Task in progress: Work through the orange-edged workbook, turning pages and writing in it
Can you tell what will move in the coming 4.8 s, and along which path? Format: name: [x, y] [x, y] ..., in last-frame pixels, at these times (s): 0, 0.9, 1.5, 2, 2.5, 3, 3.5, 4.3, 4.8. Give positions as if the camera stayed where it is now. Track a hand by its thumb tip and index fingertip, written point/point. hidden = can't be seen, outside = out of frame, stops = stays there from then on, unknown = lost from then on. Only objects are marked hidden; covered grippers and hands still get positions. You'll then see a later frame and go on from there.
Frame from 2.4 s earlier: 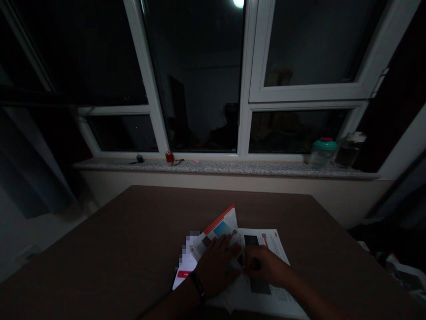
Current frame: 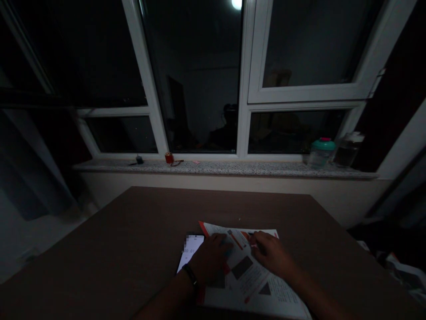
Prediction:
loose orange-edged workbook page: [236, 265] [238, 269] [235, 272] [222, 271] [217, 273] [217, 272] [218, 275] [216, 280] [215, 280]
small pink paper cutter: [253, 244] [252, 244] [247, 256] [247, 251] [242, 263] [242, 243] hidden hidden hidden
left hand: [224, 258]/[233, 248] [225, 261]/[227, 240] [225, 259]/[228, 239] [225, 265]/[238, 254] [234, 280]/[242, 259] [235, 283]/[240, 261] [243, 285]/[244, 263] [242, 287]/[248, 263] [239, 285]/[243, 267]
right hand: [258, 249]/[255, 248] [253, 245]/[251, 247] [249, 257]/[248, 260] [249, 253]/[246, 254] [252, 272]/[247, 274] [243, 243]/[242, 248] [246, 266]/[244, 271] [247, 258]/[246, 264] [252, 234]/[251, 238]

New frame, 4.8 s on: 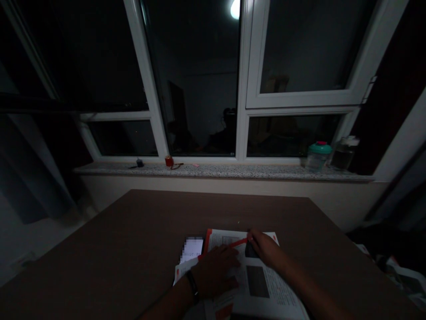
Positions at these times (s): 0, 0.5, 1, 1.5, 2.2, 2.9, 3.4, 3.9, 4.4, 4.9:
loose orange-edged workbook page: [214, 284] [216, 278] [216, 278] [216, 274] [217, 271] [217, 270] [218, 268] [218, 265] [219, 261] [219, 257]
small pink paper cutter: hidden hidden [248, 245] [243, 254] [241, 248] [241, 249] [242, 251] [240, 255] [239, 260] [238, 256]
left hand: [238, 289]/[242, 270] [237, 280]/[244, 257] [236, 280]/[242, 255] [236, 283]/[241, 251] [237, 276]/[239, 250] [240, 276]/[240, 252] [236, 272]/[237, 248] [235, 276]/[239, 255] [232, 275]/[237, 250] [228, 271]/[238, 250]
right hand: [250, 237]/[250, 242] [247, 244]/[245, 247] [250, 246]/[248, 248] [246, 256]/[243, 259] [246, 249]/[242, 252] [245, 249]/[241, 251] [245, 253]/[241, 256] [246, 272]/[238, 273] [243, 266]/[238, 269] [245, 261]/[241, 264]

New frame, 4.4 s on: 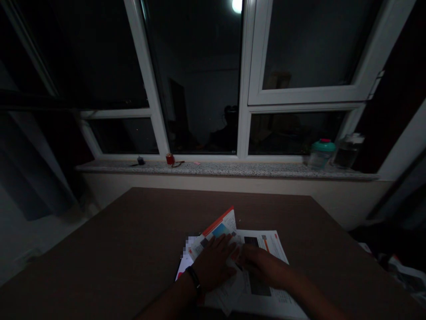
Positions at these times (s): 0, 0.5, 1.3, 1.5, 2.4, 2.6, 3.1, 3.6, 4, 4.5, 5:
loose orange-edged workbook page: [220, 259] [220, 254] [233, 274] [231, 271] [230, 278] [230, 278] [234, 279] [237, 275] [237, 276] [238, 276] [237, 271]
small pink paper cutter: [240, 258] [239, 253] [250, 244] [255, 238] [257, 235] [260, 232] [255, 233] [245, 229] [245, 229] [246, 226] [258, 229]
left hand: [233, 272]/[238, 247] [229, 268]/[239, 248] [238, 272]/[238, 256] [230, 265]/[230, 250] [236, 284]/[241, 254] [237, 288]/[241, 253] [248, 299]/[251, 261] [243, 295]/[250, 264] [242, 294]/[253, 258] [248, 295]/[252, 257] [243, 284]/[247, 255]
right hand: [244, 264]/[240, 267] [246, 259]/[242, 262] [252, 243]/[247, 245] [256, 240]/[251, 238] [257, 241]/[252, 231] [260, 240]/[255, 228] [254, 237]/[249, 230] [253, 240]/[244, 225] [249, 238]/[244, 220] [250, 229]/[245, 221] [259, 234]/[254, 227]

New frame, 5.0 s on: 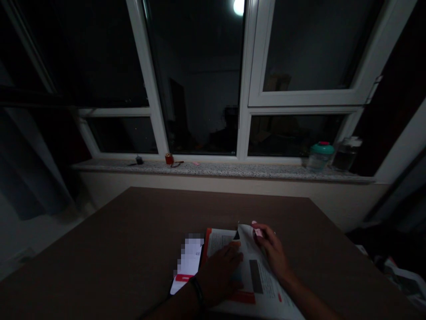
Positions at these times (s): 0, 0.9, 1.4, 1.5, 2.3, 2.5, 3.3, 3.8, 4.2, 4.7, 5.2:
loose orange-edged workbook page: [236, 273] [231, 270] [230, 269] [230, 268] [227, 264] [228, 265] [227, 264] [227, 264] [228, 265] [227, 262] [226, 258]
small pink paper cutter: [258, 231] [250, 240] [246, 245] [247, 246] [252, 247] [251, 247] [249, 250] [250, 251] [251, 250] stops
left hand: [242, 287]/[246, 257] [238, 285]/[247, 259] [234, 273]/[244, 254] [236, 276]/[244, 255] [230, 273]/[237, 252] [229, 273]/[236, 252] [231, 276]/[238, 249] [233, 279]/[239, 249] [232, 279]/[237, 250] [231, 275]/[235, 249] [229, 269]/[235, 246]
right hand: [258, 235]/[254, 229] [248, 243]/[247, 241] [249, 252]/[240, 245] [249, 251]/[241, 245] [249, 260]/[240, 247] [250, 266]/[239, 245] [250, 280]/[236, 246] [253, 288]/[237, 249] [257, 285]/[239, 249] [257, 278]/[240, 248] [256, 271]/[239, 248]

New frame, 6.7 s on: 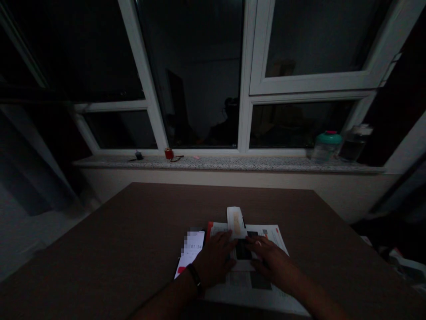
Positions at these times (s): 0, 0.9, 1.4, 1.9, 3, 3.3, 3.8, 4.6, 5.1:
small pink paper cutter: [258, 246] [258, 246] [258, 247] [259, 238] [259, 241] [259, 236] [259, 241] [255, 243] [260, 234]
left hand: [231, 262]/[239, 243] [232, 266]/[239, 243] [232, 267]/[239, 244] [232, 267]/[239, 244] [234, 273]/[241, 248] [234, 274]/[241, 248] [231, 266]/[241, 248] [241, 274]/[241, 248] [240, 277]/[244, 250]
right hand: [256, 264]/[244, 249] [256, 265]/[247, 255] [255, 265]/[247, 257] [256, 257]/[247, 245] [256, 264]/[248, 251] [256, 248]/[250, 240] [256, 268]/[248, 251] [252, 274]/[243, 252] [254, 248]/[250, 236]

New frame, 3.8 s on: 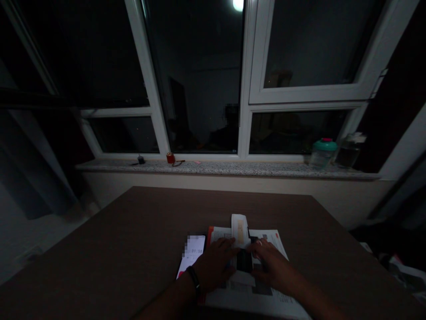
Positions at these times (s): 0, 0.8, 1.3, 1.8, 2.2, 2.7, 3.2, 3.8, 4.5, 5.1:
loose orange-edged workbook page: [230, 259] [227, 260] [227, 260] [226, 263] [226, 264] [224, 266] [224, 267] stops
small pink paper cutter: [259, 245] [256, 248] [260, 239] [259, 242] [261, 237] [260, 242] [263, 237] [261, 241] [264, 240] [266, 237]
left hand: [231, 271]/[242, 252] [242, 279]/[242, 252] [241, 281]/[245, 254] [241, 288]/[245, 264] [243, 290]/[247, 264] [244, 290]/[247, 272] [244, 292]/[250, 268] [242, 285]/[245, 276] [241, 285]/[253, 266] [239, 281]/[250, 262]
right hand: [257, 272]/[249, 256] [253, 278]/[243, 256] [255, 252]/[250, 240] [255, 262]/[250, 249] [255, 249]/[252, 242] [255, 262]/[251, 252] [258, 249]/[255, 243] [256, 258]/[252, 250] [257, 254]/[256, 248] [264, 245]/[259, 241]

